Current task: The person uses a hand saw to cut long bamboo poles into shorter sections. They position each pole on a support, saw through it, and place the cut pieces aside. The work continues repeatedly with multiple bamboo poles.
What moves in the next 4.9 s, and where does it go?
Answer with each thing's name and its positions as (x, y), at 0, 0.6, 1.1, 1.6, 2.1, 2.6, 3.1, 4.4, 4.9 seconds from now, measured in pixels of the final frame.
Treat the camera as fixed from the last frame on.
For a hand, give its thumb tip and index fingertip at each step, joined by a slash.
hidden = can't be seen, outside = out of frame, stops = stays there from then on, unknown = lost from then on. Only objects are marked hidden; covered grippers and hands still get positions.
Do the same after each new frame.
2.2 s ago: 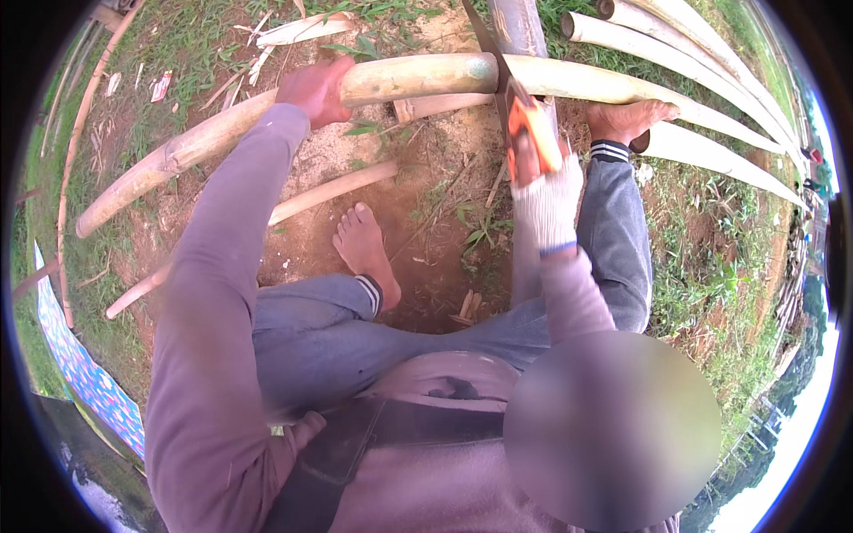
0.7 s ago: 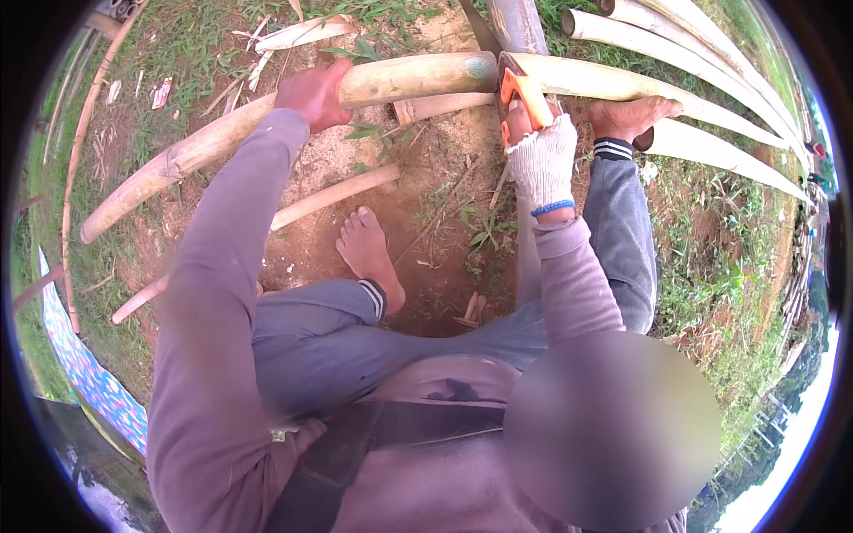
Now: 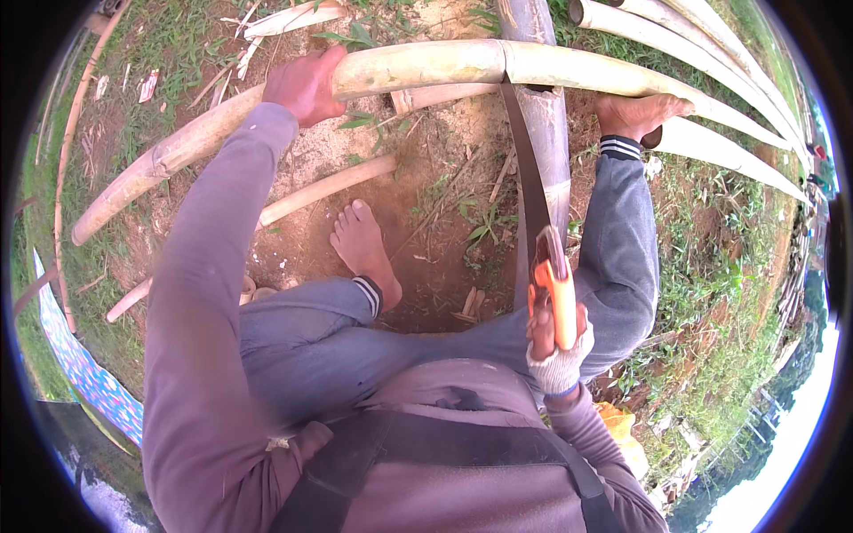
hand saw with orange handle: (541, 224) (539, 217) (537, 72) (562, 147) (553, 194) (555, 227) (553, 220) (541, 122) (536, 154)
short bamboo section: (253, 107) (255, 107) (266, 99) (265, 97) (257, 103) (259, 101) (256, 105) (275, 96) (257, 104)
right hand: (542, 288)/(548, 275) (553, 277)/(544, 261) (532, 112)/(545, 95) (572, 198)/(581, 169) (566, 251)/(584, 211) (566, 296)/(588, 258) (556, 284)/(579, 245) (532, 179)/(552, 148) (537, 210)/(559, 176)

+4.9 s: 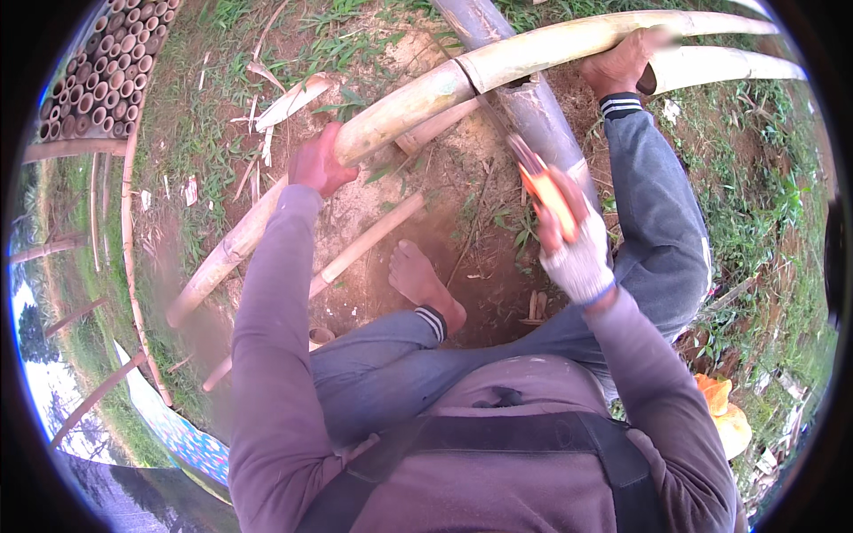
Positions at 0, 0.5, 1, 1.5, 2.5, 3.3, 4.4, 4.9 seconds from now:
hand saw with orange handle: (520, 149) (529, 171) (521, 167) (488, 163) (434, 197) (470, 161) (484, 170) (487, 175)
short bamboo section: (285, 191) (286, 191) (285, 189) (293, 219) (276, 423) (329, 433) (329, 435) (333, 413)
left hand: (355, 169)/(342, 127) (351, 170)/(339, 130) (350, 171)/(339, 133) (344, 216)/(333, 169) (314, 379)/(292, 350) (348, 394)/(314, 385) (367, 328)/(338, 318) (360, 321)/(339, 314)
right hand: (542, 201)/(551, 161) (544, 228)/(557, 186) (535, 218)/(546, 178) (513, 247)/(522, 201) (318, 281)/(314, 251) (488, 231)/(483, 215) (499, 238)/(498, 222) (502, 243)/(504, 234)

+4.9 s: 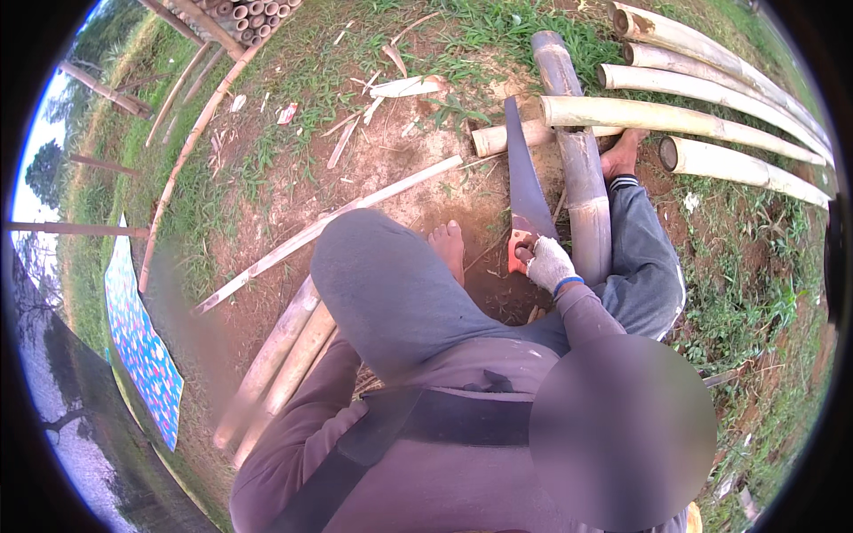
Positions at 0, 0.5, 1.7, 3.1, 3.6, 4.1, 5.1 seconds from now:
hand saw with orange handle: (526, 197) (519, 191) (526, 189) (519, 181) stops
long bamboo pole: (686, 120) (686, 120) (686, 120) (580, 96) (462, 131) (461, 137) (409, 132)
thin split bamboo strip: (327, 221) (327, 221) (327, 221) (327, 221) (327, 221) (327, 221) (330, 176)
left hand: (369, 285)/(353, 272) (360, 280)/(348, 267) (379, 95)/(379, 76) (268, 149)/(279, 104) (275, 181)/(279, 182) (356, 175)/(343, 179) (453, 166)/(452, 157)
right hand: (521, 253)/(524, 250) (511, 254)/(517, 256) (513, 259)/(520, 253) (657, 113)/(631, 112) (447, 112)/(440, 126) (537, 202)/(541, 199) (524, 167)/(525, 152)

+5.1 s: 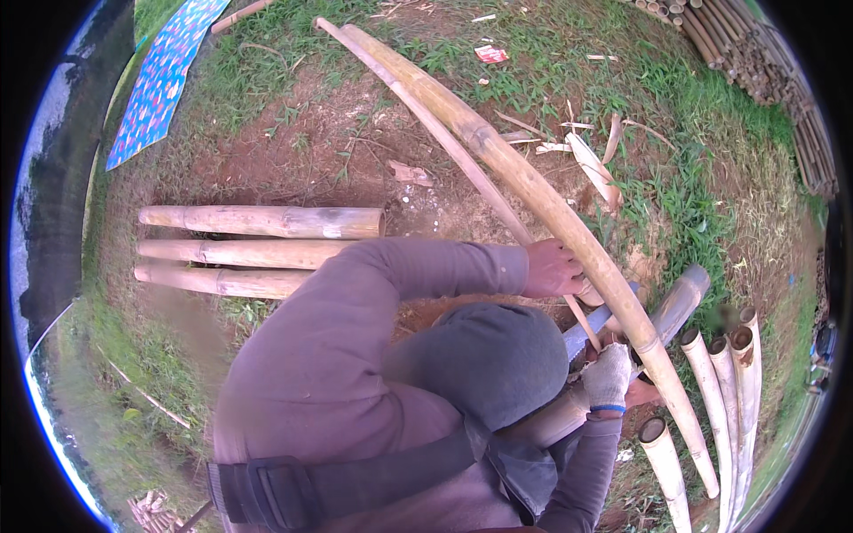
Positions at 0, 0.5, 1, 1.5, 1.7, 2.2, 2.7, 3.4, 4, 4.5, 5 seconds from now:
hand saw with orange handle: (581, 333) (581, 333) (581, 333) (552, 342) (554, 341) (591, 468) (636, 404) (644, 388) (632, 395) (648, 373) (653, 373)
long bamboo pole: (566, 224) (566, 224) (566, 224) (630, 315) (635, 321) (640, 327) (640, 327) (642, 333) (645, 336) (655, 349) (640, 326)
thin split bamboo strip: (473, 171) (490, 166) (547, 189) (558, 203) (559, 206) (550, 201) (540, 200) (539, 203) (535, 203) (549, 214) (479, 221)
left hand: (556, 289)/(563, 282) (580, 283)/(584, 280) (595, 282)/(611, 263) (582, 299)/(623, 272) (585, 294)/(630, 275) (582, 279)/(624, 268) (583, 279)/(622, 267) (584, 279)/(622, 269) (582, 279)/(621, 269) (587, 300)/(609, 289) (573, 272)/(607, 250)
right hand: (586, 347)/(599, 338) (601, 336)/(618, 326) (619, 311)/(633, 304) (482, 392)/(492, 384) (485, 387)/(496, 379) (536, 520)/(545, 514) (591, 430)/(610, 430) (600, 424)/(615, 419) (586, 431)/(601, 427) (609, 406)/(623, 403) (614, 405)/(634, 404)

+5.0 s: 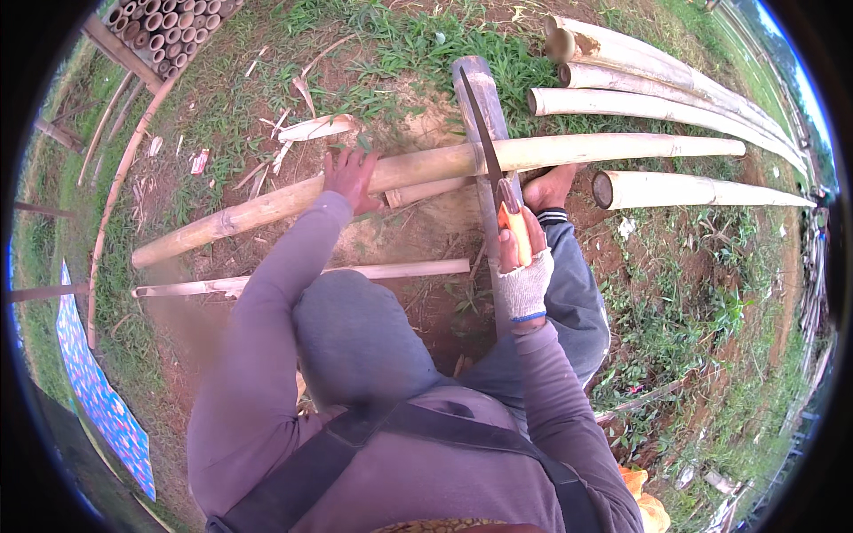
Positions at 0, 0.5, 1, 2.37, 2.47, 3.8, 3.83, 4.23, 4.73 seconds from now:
hand saw with orange handle: (496, 173) (502, 204) (478, 182) (483, 192) (497, 242) (495, 232) (486, 204) (509, 255) (500, 240)
long bamboo pole: (446, 163) (428, 168) (428, 172) (416, 186) (410, 181) (421, 183) (421, 184) (410, 182) (407, 181)
left hand: (380, 199)/(378, 157) (378, 202)/(377, 167) (361, 215)/(360, 180) (367, 221)/(366, 187) (365, 220)/(363, 186) (383, 218)/(377, 186) (384, 219)/(377, 186) (382, 214)/(377, 182) (378, 214)/(373, 183)
right hand: (507, 232)/(527, 208) (519, 272)/(536, 249) (497, 228)/(511, 203) (508, 250)/(521, 227) (518, 306)/(535, 278) (515, 294)/(522, 290) (508, 271)/(518, 267) (531, 333)/(539, 331) (525, 329)/(534, 323)

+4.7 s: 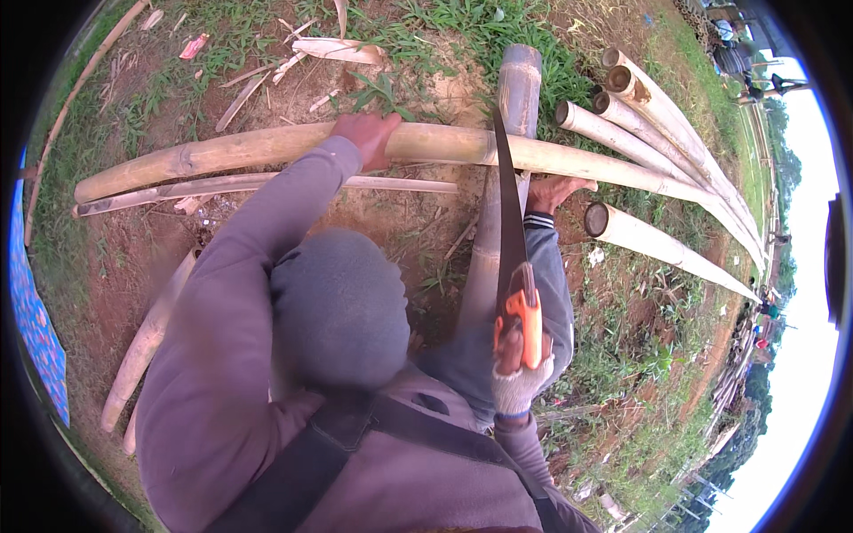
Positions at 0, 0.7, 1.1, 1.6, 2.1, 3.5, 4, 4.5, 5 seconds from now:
hand saw with orange handle: (512, 240) (515, 194) (514, 262) (510, 224) (514, 208) (520, 156) (515, 180) (513, 224) (514, 253)
right hand: (511, 333)/(517, 328) (517, 273)/(523, 271) (506, 351)/(512, 352) (509, 307)/(516, 306) (514, 278)/(520, 280) (517, 215)/(523, 214) (515, 240)/(519, 241) (511, 295)/(515, 294) (515, 334)/(516, 331)

